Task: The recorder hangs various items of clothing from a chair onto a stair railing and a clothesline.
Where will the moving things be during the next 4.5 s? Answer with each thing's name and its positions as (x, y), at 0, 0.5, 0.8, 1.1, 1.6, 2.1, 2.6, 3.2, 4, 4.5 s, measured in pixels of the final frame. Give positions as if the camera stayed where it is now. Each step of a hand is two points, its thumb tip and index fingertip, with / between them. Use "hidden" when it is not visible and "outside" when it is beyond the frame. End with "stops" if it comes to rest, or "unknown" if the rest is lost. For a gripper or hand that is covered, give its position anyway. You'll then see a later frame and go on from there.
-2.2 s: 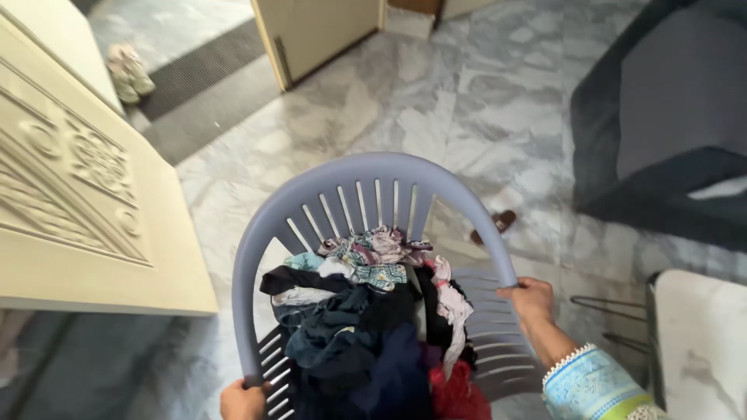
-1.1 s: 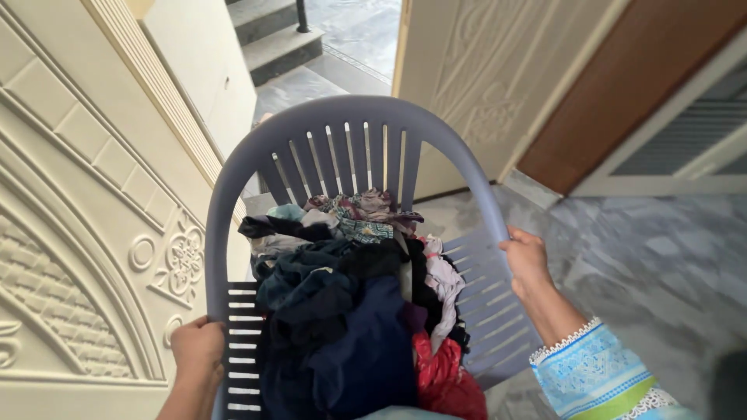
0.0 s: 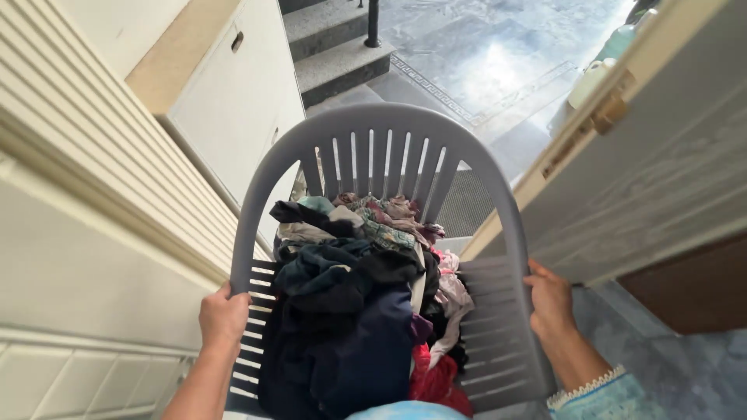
grey plastic chair with laundry: (379, 245) (399, 178) (410, 148) (424, 113) (423, 75) (435, 62) (460, 9) outside outside outside
left hand: (247, 299)/(247, 287) (285, 209)/(265, 198) (293, 177)/(277, 167) (309, 135)/(293, 132) (325, 90)/(316, 89) (349, 73)/(341, 66) (384, 26)/(383, 27) outside outside outside
right hand: (527, 278)/(525, 259) (528, 227)/(529, 214) (539, 221)/(539, 214) (551, 170)/(541, 167) (527, 150)/(520, 150) (519, 142)/(512, 142) (534, 74)/(529, 76) (554, 18)/(547, 22) outside outside

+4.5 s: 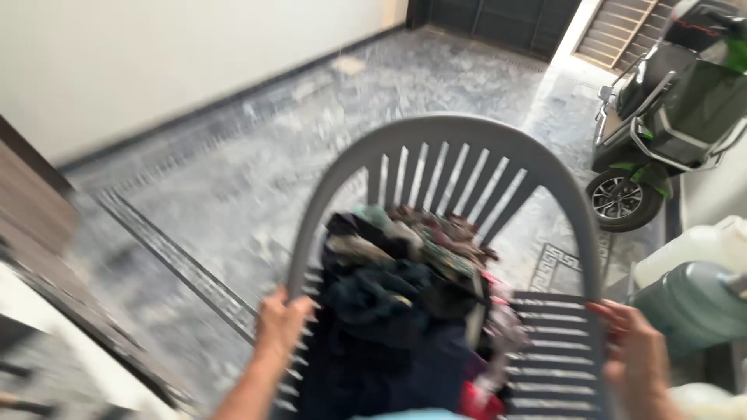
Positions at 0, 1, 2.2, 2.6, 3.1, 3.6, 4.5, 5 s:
grey plastic chair with laundry: (444, 257) (377, 137) (279, 117) (277, 125) (276, 118) stops
short navy sock: hidden hidden hidden hidden hidden hidden (267, 93) (250, 117)
short black sock: hidden hidden hidden hidden hidden hidden (277, 101) (261, 109)
left hand: (307, 303)/(300, 294) (300, 185)/(293, 185) (251, 177)/(223, 187) (257, 182)/(231, 186) (287, 158)/(278, 153) (284, 154)/(285, 157) (272, 88)/(253, 84) (236, 109)/(232, 102)
right hand: (625, 313)/(603, 306) (491, 173)/(483, 180) (334, 114)/(335, 120) (330, 129)/(332, 134) (292, 155)/(280, 148) (294, 155)/(290, 153) (271, 96)/(263, 93) (240, 96)/(234, 99)

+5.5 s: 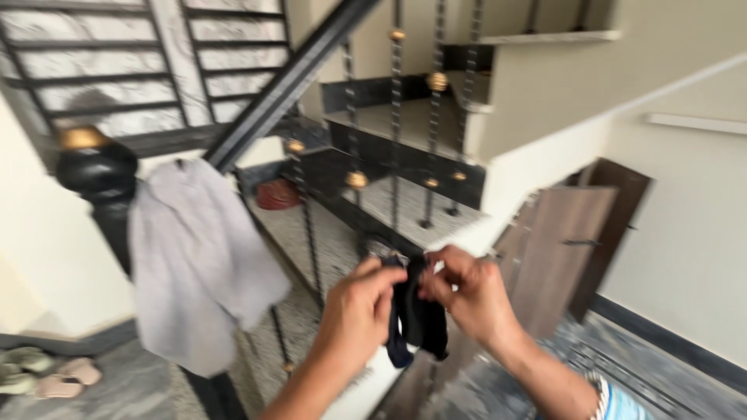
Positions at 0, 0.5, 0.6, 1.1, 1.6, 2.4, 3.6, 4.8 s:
short navy sock: (397, 321) (285, 209) (274, 201) (247, 194) (250, 208) hidden hidden (191, 171)
short black sock: (427, 313) (289, 186) (275, 171) (262, 154) (246, 161) hidden hidden (244, 127)
long black sock: hidden hidden hidden hidden hidden hidden outside (424, 268)
left hand: (389, 291)/(401, 273) (282, 172)/(285, 153) (267, 150)/(268, 131) (210, 152)/(218, 141) (246, 168)/(221, 146) (480, 373)/(482, 324) outside (418, 240)/(409, 234)
right hand: (424, 280)/(425, 267) (300, 152)/(308, 150) (286, 136)/(294, 133) (251, 113)/(250, 110) (239, 144)/(243, 132) (490, 357)/(487, 322) outside (434, 239)/(438, 225)

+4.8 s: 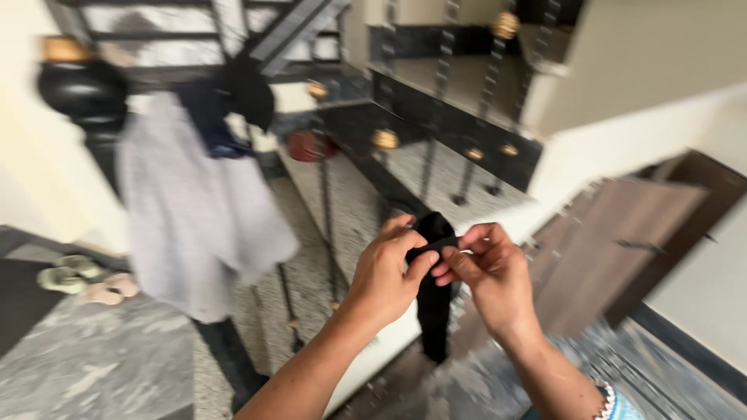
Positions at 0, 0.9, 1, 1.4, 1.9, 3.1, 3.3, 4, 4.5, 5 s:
long black sock: (434, 280) (270, 65) (270, 77) (282, 106) (288, 53) stops
long navy sock: hidden hidden hidden hidden hidden hidden hidden outside (558, 378) (461, 356)
left hand: (431, 254)/(421, 244) (231, 34)/(236, 13) (233, 36)/(218, 12) (246, 64)/(247, 58) (416, 257)/(412, 225) outside outside outside (559, 374)/(560, 363) (460, 317)/(461, 299)
right hand: (451, 252)/(459, 235) (263, 19)/outside (251, 24)/outside (261, 37)/(237, 15) (424, 257)/(414, 224) outside outside outside (567, 388)/(567, 363) (476, 306)/(471, 297)

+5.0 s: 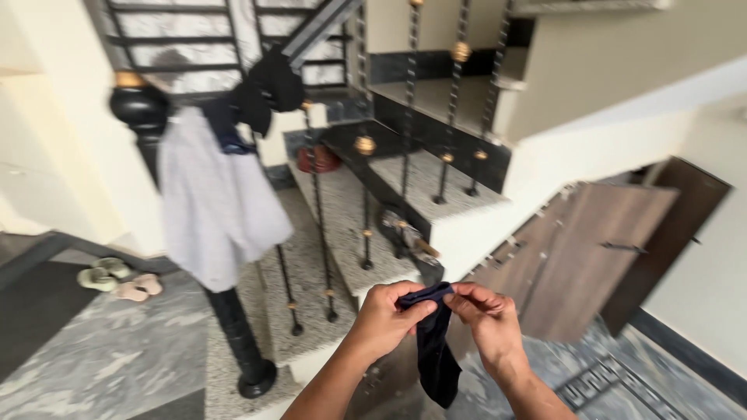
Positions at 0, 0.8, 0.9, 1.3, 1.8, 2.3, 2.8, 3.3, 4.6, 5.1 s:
long navy sock: (434, 341) (348, 175) (341, 160) (280, 62) (295, 102) (290, 60) hidden hidden hidden hidden
left hand: (432, 305)/(434, 290) (332, 173)/(317, 171) (325, 167)/(308, 162) (272, 71)/(263, 50) (284, 69)/(278, 71) (256, 108)/(237, 62) (6, 266)/outside outside outside unknown
right hand: (450, 298)/(446, 291) (359, 170)/(361, 148) (351, 149)/(351, 126) (295, 54)/(292, 32) (286, 70)/(284, 55) (266, 97)/(248, 67) (7, 240)/outside outside outside outside

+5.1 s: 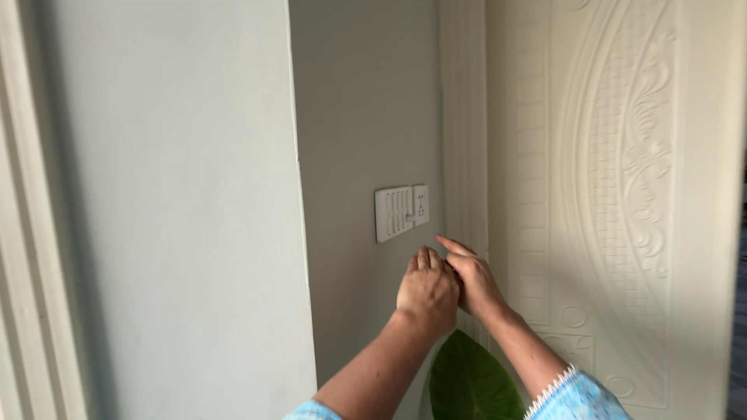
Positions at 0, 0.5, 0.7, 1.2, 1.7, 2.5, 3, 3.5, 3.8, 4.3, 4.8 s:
left hand: (446, 298)/(441, 256) (420, 257)/(411, 236) (420, 255)/(413, 234) (434, 321)/(428, 274) unknown
right hand: (446, 270)/(454, 278) (422, 240)/(424, 244) (420, 238)/(421, 241) (441, 287)/(435, 290) unknown

